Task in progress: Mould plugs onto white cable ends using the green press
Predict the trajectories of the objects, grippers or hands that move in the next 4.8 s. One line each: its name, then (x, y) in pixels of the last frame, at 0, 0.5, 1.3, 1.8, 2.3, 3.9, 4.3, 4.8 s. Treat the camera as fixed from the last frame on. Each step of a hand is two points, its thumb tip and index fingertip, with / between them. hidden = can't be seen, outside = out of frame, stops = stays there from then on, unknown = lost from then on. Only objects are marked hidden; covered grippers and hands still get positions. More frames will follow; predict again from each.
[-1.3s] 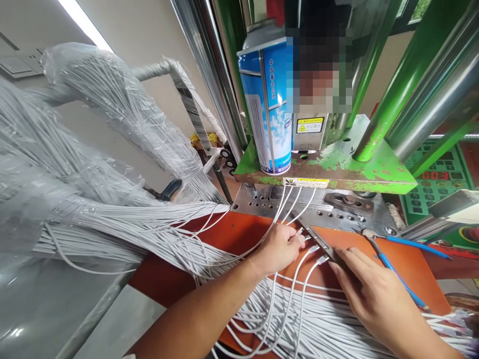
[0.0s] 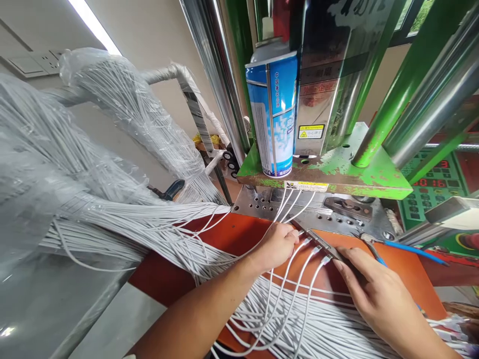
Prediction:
metal jig bar with pins: (322, 243) (321, 242) (316, 239) (329, 254) (329, 254) (315, 242) (318, 228) hidden
metal jig bar with pins: hidden hidden hidden hidden (317, 177) (329, 234) stops
bunch of four white cables: (292, 277) (298, 282) (301, 278) (298, 272) (298, 272) (300, 269) (317, 266) (306, 195)
bunch of four white cables: (290, 205) (290, 205) (290, 205) (297, 199) (305, 227) hidden hidden hidden
left hand: (296, 234)/(296, 245) (300, 240)/(302, 244) (312, 252)/(303, 262) (304, 204)/(289, 191) (313, 211)/(319, 227) (309, 327)/(319, 317) (318, 320)/(312, 310) (321, 208)/(313, 214)
right hand: (339, 265)/(334, 254) (337, 263)/(334, 255) (336, 263)/(334, 254) (312, 165)/(316, 168) (338, 187)/(334, 192) (360, 289)/(349, 267) (347, 242)/(340, 238) unknown

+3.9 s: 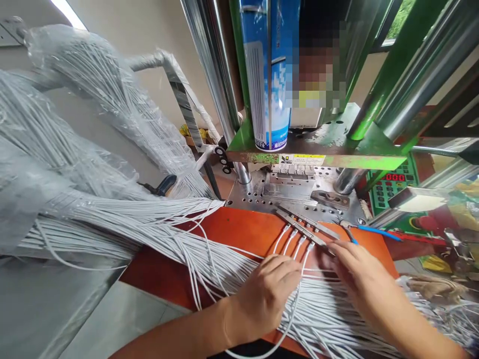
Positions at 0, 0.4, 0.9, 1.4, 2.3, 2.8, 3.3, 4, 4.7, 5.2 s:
metal jig bar with pins: (303, 230) (306, 218) hidden hidden hidden hidden hidden hidden hidden hidden
bunch of four white cables: (290, 254) (305, 250) (295, 188) (294, 198) (289, 203) (289, 203) (289, 203) (289, 203) (252, 189) (280, 200)
bunch of four white cables: hidden hidden hidden hidden hidden hidden hidden hidden (274, 272) (305, 269)
left hand: (300, 297)/(308, 289) (306, 292)/(302, 286) (309, 199)/(302, 205) (290, 187)/(296, 178) (275, 219)/(274, 187) (195, 292)/(211, 274) (193, 292)/(211, 272) (291, 263)/(310, 248) (230, 219)/(233, 218) (305, 289)/(303, 270)
right hand: (339, 264)/(331, 248) (330, 227)/(324, 224) unknown

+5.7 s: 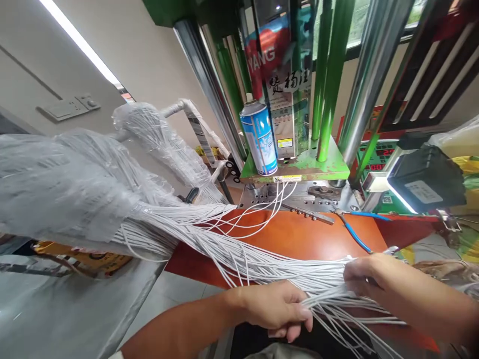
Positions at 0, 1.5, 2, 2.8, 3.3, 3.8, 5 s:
metal jig bar with pins: (308, 212) (300, 215) (299, 217) (301, 211) (298, 213) stops
bunch of four white cables: (322, 296) (287, 234) (288, 235) (282, 229) (282, 233) stops
left hand: (327, 322)/(316, 332) (302, 226)/(299, 234) (305, 226)/(303, 235) (289, 211)/(288, 221) (292, 217)/(288, 226) (291, 214)/(292, 223) (289, 223)/(287, 228)
right hand: (339, 286)/(360, 300) (311, 228)/(311, 231) (309, 230)/(308, 233) (313, 224)/(312, 223) (312, 226)/(311, 225) (310, 228)/(308, 226) (309, 229)/(305, 226)

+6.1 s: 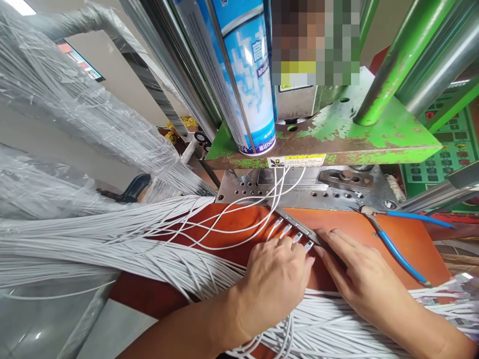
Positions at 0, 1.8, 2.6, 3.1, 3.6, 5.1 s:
metal jig bar with pins: hidden hidden (305, 220) (320, 218) stops
metal jig bar with pins: (301, 228) (308, 237) (308, 237) (308, 237) (308, 237) hidden
bunch of four white cables: (278, 187) (284, 180) (327, 332) (214, 358) hidden hidden
bunch of four white cables: (284, 254) (286, 261) (286, 261) (286, 261) (286, 261) (292, 186)
white plastic moulding runner: hidden hidden (377, 302) outside hidden hidden
left hand: (308, 256)/(300, 262) (294, 157)/(299, 169) outside unknown

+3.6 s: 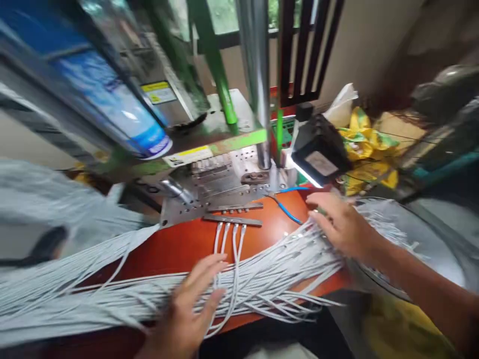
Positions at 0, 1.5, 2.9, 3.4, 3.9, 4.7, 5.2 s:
bunch of four white cables: (228, 247) (219, 193) (220, 195) (220, 195) (220, 195) (186, 197) (210, 199)
bunch of four white cables: hidden hidden hidden hidden hidden (202, 262) (244, 267)
left hand: (219, 289)/(224, 265) (207, 183)/(212, 174) unknown

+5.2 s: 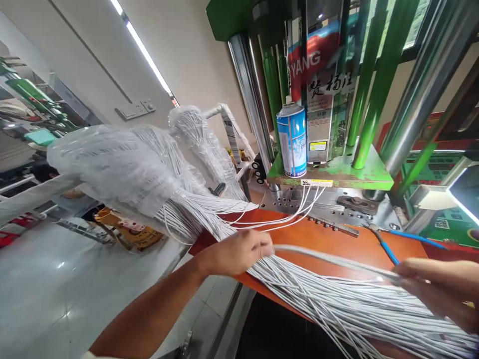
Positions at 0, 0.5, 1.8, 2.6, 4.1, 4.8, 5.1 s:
metal jig bar with pins: (333, 225) (333, 225) (325, 228) (327, 227) (324, 225) stops
bunch of four white cables: (344, 262) (322, 290) (304, 247) stops
left hand: (284, 261)/(276, 266) (344, 284)/(343, 302) (324, 237)/(318, 249) (320, 228)/(317, 238) (302, 220)/(303, 229) (305, 220)/(303, 230) (320, 232)/(312, 239)

